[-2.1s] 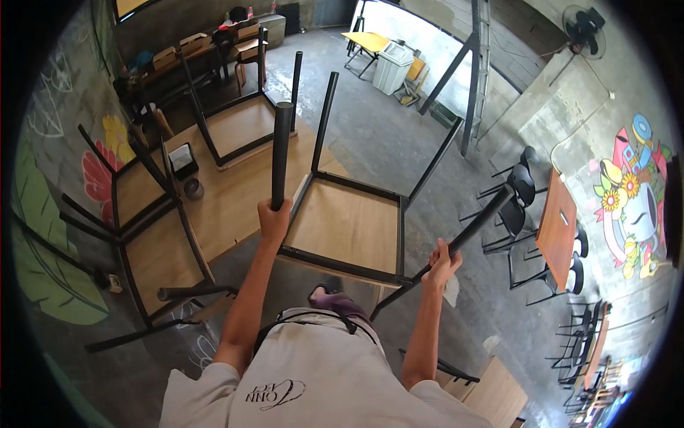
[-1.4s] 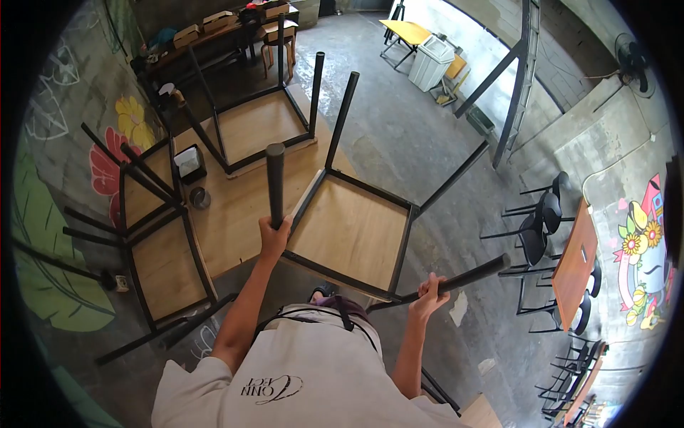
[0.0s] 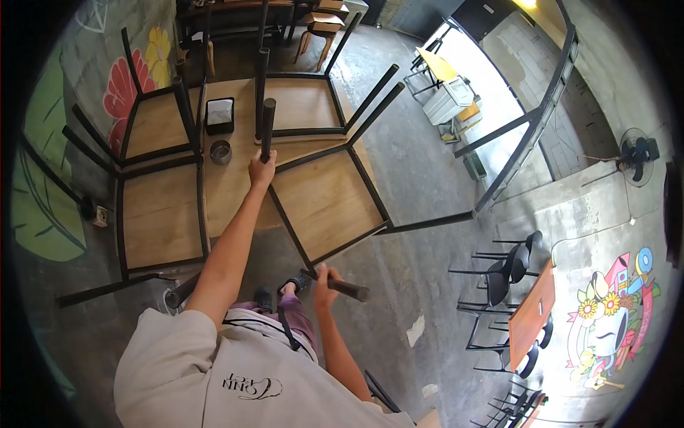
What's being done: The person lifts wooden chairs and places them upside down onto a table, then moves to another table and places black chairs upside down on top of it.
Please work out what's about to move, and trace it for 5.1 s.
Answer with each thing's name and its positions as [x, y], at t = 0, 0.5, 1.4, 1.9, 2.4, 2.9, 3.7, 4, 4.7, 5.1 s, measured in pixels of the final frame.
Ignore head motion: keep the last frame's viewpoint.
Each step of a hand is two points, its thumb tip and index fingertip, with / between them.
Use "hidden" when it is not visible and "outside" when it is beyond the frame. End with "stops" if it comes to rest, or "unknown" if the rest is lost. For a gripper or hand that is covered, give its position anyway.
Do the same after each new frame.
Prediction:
wooden chair with black metal frame: [326, 203] [314, 194] [313, 191] [318, 192] [327, 196] [327, 196] hidden hidden hidden hidden
left hand: [274, 150]/[270, 156] [265, 131]/[258, 133] [267, 127]/[257, 128] [251, 149]/[252, 154] [262, 258]/[265, 256] [419, 265]/[424, 265] [520, 243]/[516, 248] [534, 224]/[530, 229] [539, 191]/[537, 195] [536, 183]/[534, 187]
right hand: [324, 264]/[320, 277] [280, 245]/[281, 260] [274, 235]/[275, 248] [276, 253]/[280, 248] [311, 273]/[317, 257] [442, 274]/[436, 271] [522, 271]/[519, 269] [535, 264]/[533, 261] [543, 222]/[542, 220] [550, 205]/[549, 204]

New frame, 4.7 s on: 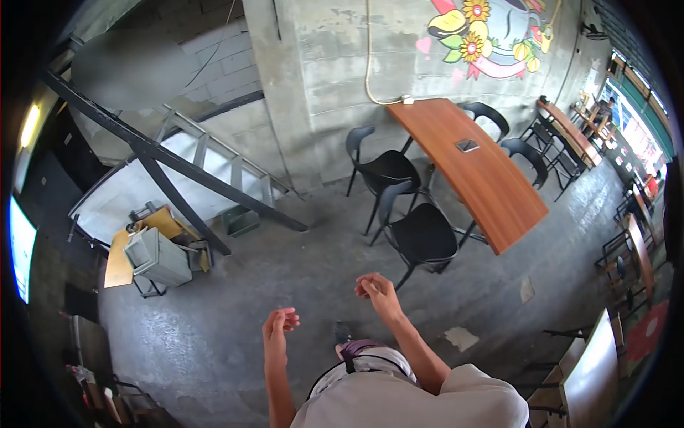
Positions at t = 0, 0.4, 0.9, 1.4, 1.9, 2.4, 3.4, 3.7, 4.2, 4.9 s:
black plastic chair: [388, 171] [388, 171] [388, 171] [388, 171] [388, 171] [388, 171] [380, 174] [372, 182] [363, 193] [356, 205]
left hand: [279, 313]/[291, 311] [255, 254]/[265, 256] [272, 174]/[279, 181] [280, 133]/[285, 137] [313, 129]/[317, 133] [355, 140]/[358, 139] [334, 148]/[338, 146] [323, 160]/[326, 157] [322, 162]/[326, 154] [322, 170]/[318, 171]
right hand: [364, 280]/[358, 281] [312, 212]/[309, 213] [300, 162]/[298, 163] [308, 138]/[308, 139] [353, 151]/[357, 150] [361, 158]/[367, 161] [340, 164]/[344, 161] [323, 170]/[327, 169] [314, 184]/[316, 185] [371, 152]/[375, 155]

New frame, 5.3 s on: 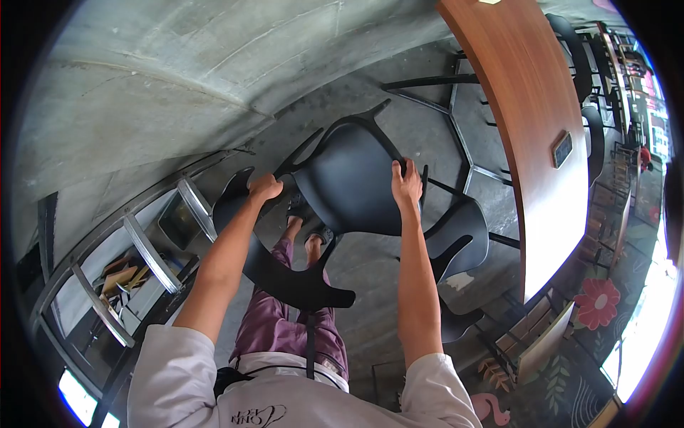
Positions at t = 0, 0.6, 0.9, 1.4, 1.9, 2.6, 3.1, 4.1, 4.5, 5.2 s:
black plastic chair: [348, 184] [357, 195] [359, 187] [358, 199] [353, 218] [361, 276] [362, 281] [366, 272] [383, 287] [433, 299]
left hand: [280, 182]/[269, 181] [281, 194]/[268, 184] [264, 204]/[257, 192] [248, 249]/[242, 223] [237, 283]/[234, 263] [323, 287]/[314, 273] [306, 317]/[281, 321] [263, 357]/[243, 363] [292, 394]/[271, 395] outside
right hand: [397, 161]/[405, 158] [412, 195]/[418, 192] [416, 218]/[427, 210] [416, 338]/[438, 324] outside/[408, 425] outside outside outside outside outside

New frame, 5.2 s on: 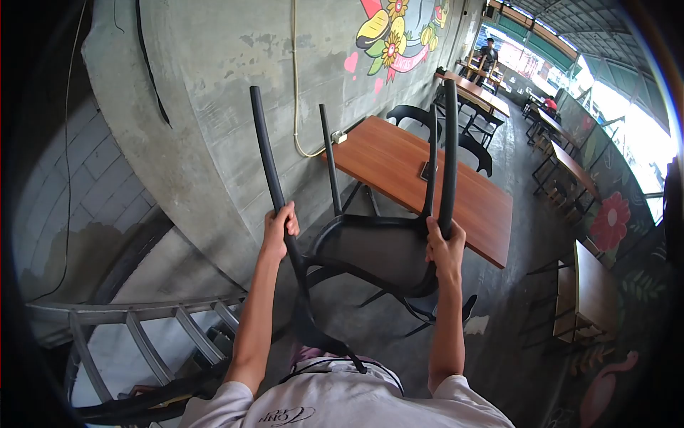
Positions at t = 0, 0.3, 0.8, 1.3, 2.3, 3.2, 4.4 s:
black plastic chair: [374, 254] [383, 243] [368, 230] [343, 182] [363, 176] [376, 164] [375, 153]
left hand: [291, 202]/[288, 218] [268, 176]/[261, 203] [326, 186]/[308, 206] [355, 139]/[340, 157] [311, 111]/[311, 117] [323, 113]/[322, 120] [324, 121]/[324, 129]
right hand: [431, 218]/[433, 231] [442, 216]/[444, 229] [438, 199]/[436, 211] [376, 189]/[376, 185] [375, 158]/[379, 172] [399, 155]/[403, 162] [394, 164]/[395, 173]

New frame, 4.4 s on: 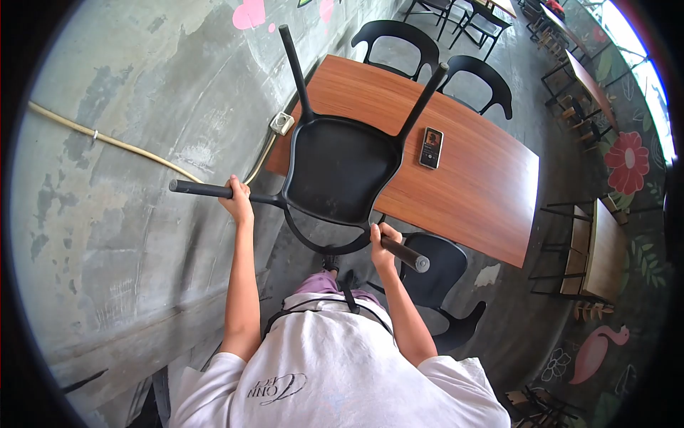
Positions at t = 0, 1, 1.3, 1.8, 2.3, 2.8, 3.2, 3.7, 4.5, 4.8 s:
black plastic chair: [340, 171] [339, 163] [340, 161] [339, 160] [339, 158] [338, 158] [338, 157] [327, 155] stops
right hand: [374, 225]/[378, 242] [361, 225]/[365, 238] [364, 224]/[365, 236] [365, 221]/[363, 233] [363, 218]/[360, 229] [363, 218]/[360, 228] [363, 221]/[360, 228] [379, 314]/[389, 306] [422, 366]/[432, 361] [432, 361]/[441, 357]

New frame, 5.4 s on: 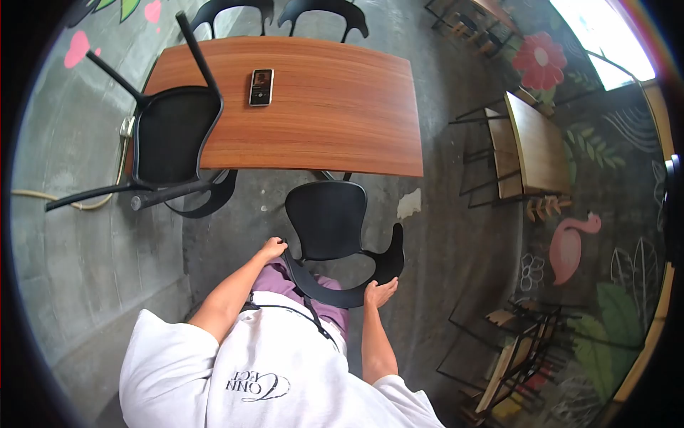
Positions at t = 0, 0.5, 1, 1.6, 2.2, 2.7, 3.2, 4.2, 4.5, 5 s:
black plastic chair: [327, 221] [327, 221] [327, 221] [331, 224] [334, 251] [335, 261] [335, 264] [331, 267] [333, 274] [336, 291]
left hand: [286, 245]/[283, 243] [286, 239]/[289, 236] [287, 233]/[289, 238] [292, 246]/[289, 248] [300, 314]/[299, 315] [301, 328]/[304, 332] [300, 328]/[303, 331] [301, 336]/[305, 338] [306, 363]/[309, 362] [309, 403]/[314, 401]
right hand: [377, 282]/[398, 275] [400, 231]/[401, 228] [397, 224]/[395, 228] [399, 237]/[396, 243] [400, 302]/[398, 305] [399, 310]/[394, 314] [363, 276]/[366, 265] [333, 265]/[341, 253] [346, 305]/[355, 289] [372, 393]/[384, 381]

